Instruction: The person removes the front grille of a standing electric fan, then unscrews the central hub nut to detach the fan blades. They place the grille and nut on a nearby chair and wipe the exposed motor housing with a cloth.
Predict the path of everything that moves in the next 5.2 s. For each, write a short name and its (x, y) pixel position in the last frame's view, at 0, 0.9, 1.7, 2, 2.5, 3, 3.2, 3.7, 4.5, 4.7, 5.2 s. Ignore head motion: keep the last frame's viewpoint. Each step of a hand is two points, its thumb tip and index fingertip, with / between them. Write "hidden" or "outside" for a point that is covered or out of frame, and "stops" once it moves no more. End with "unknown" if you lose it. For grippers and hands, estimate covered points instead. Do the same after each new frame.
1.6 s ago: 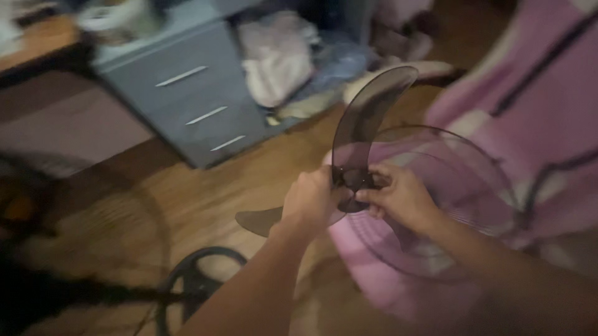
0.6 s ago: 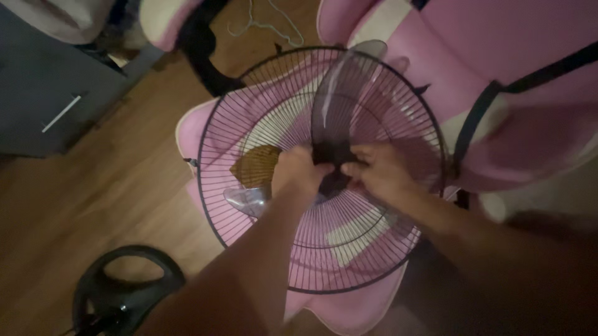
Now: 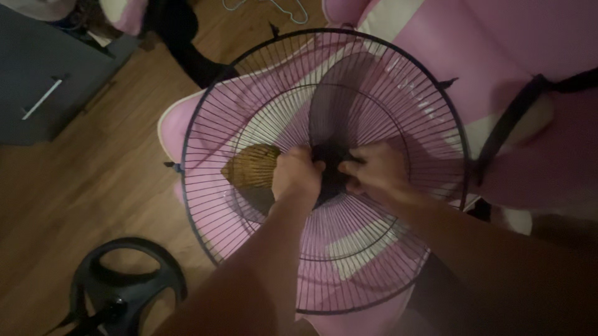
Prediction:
translucent three-blade fan propeller: (332, 171) (295, 174) hidden hidden hidden hidden hidden hidden hidden hidden hidden
left hand: (321, 163)/(310, 158) (216, 189)/(206, 178) outside outside unknown
right hand: (344, 168)/(351, 156) (273, 152)/(276, 141) outside outside outside outside outside outside outside outside outside

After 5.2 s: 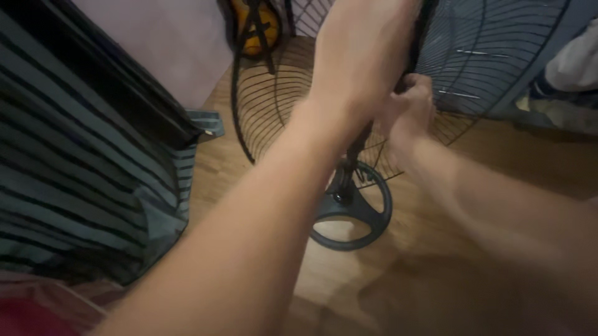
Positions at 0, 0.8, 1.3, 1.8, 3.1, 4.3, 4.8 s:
black plastic ring nut: (385, 89) (382, 85) (376, 82) (373, 88) (369, 92) stops
left hand: (397, 30)/(410, 3) (337, 47)/(305, 22) (324, 95)/(306, 40) (327, 100)/(312, 46) (322, 102)/(308, 44) stops
right hand: (377, 88)/(405, 86) (366, 84)/(403, 86) (358, 91)/(388, 74) (353, 93)/(392, 65) (385, 70)/(385, 100) (361, 88)/(388, 84) (363, 112)/(383, 81)

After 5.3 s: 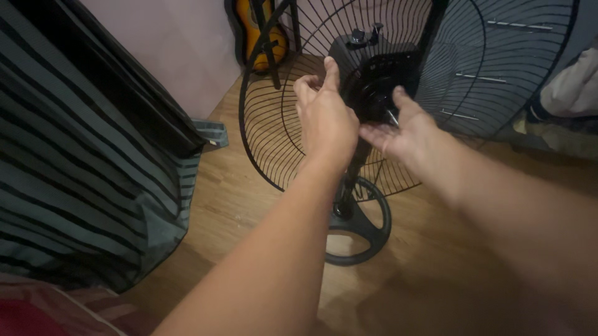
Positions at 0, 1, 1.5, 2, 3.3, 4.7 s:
left hand: (341, 114)/(328, 58) (348, 62)/(324, 67) (250, 91)/(293, 89) (250, 99)/(278, 86) (249, 85)/(274, 74) (244, 87)/(274, 79)
right hand: (397, 85)/(377, 116) (380, 122)/(401, 90) (377, 93)/(388, 113) (379, 92)/(397, 111) (373, 124)/(404, 94) (403, 86)/(385, 122)

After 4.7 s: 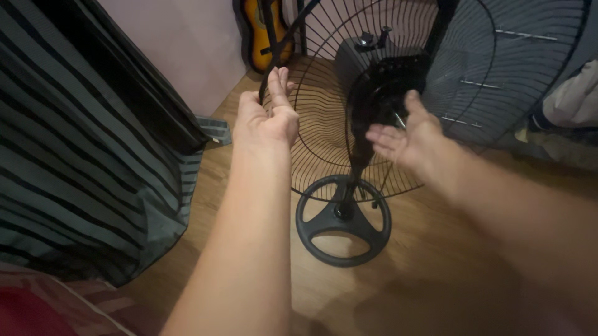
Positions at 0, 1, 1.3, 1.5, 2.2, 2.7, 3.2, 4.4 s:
left hand: (254, 86)/(284, 79) (254, 86)/(283, 78) (250, 87)/(281, 81) (251, 88)/(282, 82) (246, 89)/(281, 84) (246, 90)/(283, 87) (251, 104)/(279, 130) (265, 122)/(267, 93)
right hand: (412, 90)/(393, 125) (414, 93)/(381, 127) (392, 95)/(393, 111) (381, 106)/(409, 110) (422, 102)/(408, 132) (382, 98)/(385, 106) (377, 126)/(411, 101) (379, 117)/(410, 98)

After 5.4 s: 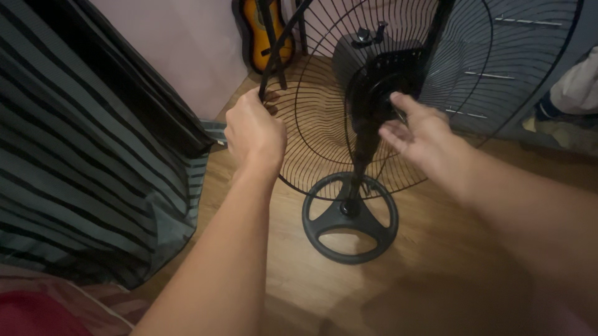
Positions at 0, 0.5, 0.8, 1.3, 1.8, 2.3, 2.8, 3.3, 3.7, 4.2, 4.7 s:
black wire rear fan grille: (400, 91) (399, 92) (401, 91) (403, 90) (403, 91) (403, 90) (403, 113) (475, 132) (570, 183) outside outside
black plastic ring nut: (393, 107) (393, 107) (394, 107) (399, 105) (413, 120) (432, 139) (453, 143) (524, 171) outside outside outside
left hand: (267, 119)/(271, 93) (269, 117)/(272, 94) (270, 118)/(272, 97) (268, 121)/(273, 98) (275, 118)/(276, 98) (293, 89)/(296, 78) (292, 100)/(301, 84) (347, 100)/(356, 97) (429, 158)/(441, 153) (547, 228)/(548, 224) (577, 258)/(579, 260)
right hand: (394, 96)/(402, 106) (415, 83)/(415, 107) (413, 89)/(379, 118) (386, 118)/(415, 103) (398, 135)/(420, 108) (437, 142)/(428, 138) (472, 126)/(441, 130) (543, 154)/(513, 155) outside outside outside

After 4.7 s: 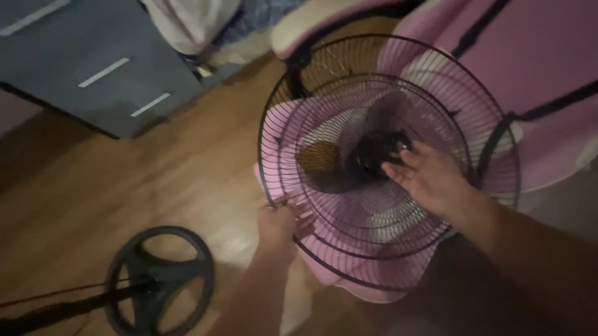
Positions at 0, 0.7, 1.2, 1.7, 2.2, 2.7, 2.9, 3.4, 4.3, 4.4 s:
black wire rear fan grille: (385, 157) (382, 170) (384, 164) (390, 163) (387, 166) (387, 172) (386, 164) (393, 169) (438, 211) (438, 211)
black plastic ring nut: (397, 149) (393, 165) (394, 165) (392, 165) (383, 160) (383, 160) (383, 160) (383, 160) hidden hidden
left hand: (291, 201)/(297, 195) (306, 214)/(309, 209) (308, 213)/(294, 217) (311, 220)/(307, 213) (280, 184)/(289, 182) (278, 182)/(290, 183) (281, 171)/(292, 172) (270, 176)/(271, 177) (167, 314)/(175, 288) outside
right hand: (404, 152)/(402, 147) (398, 173)/(402, 166) (413, 163)/(402, 162) (409, 163)/(405, 156) (323, 228)/(327, 198) (304, 240)/(309, 215) (308, 243)/(308, 219) (318, 251)/(322, 223) (246, 271)/(236, 276) (198, 287)/(194, 299)

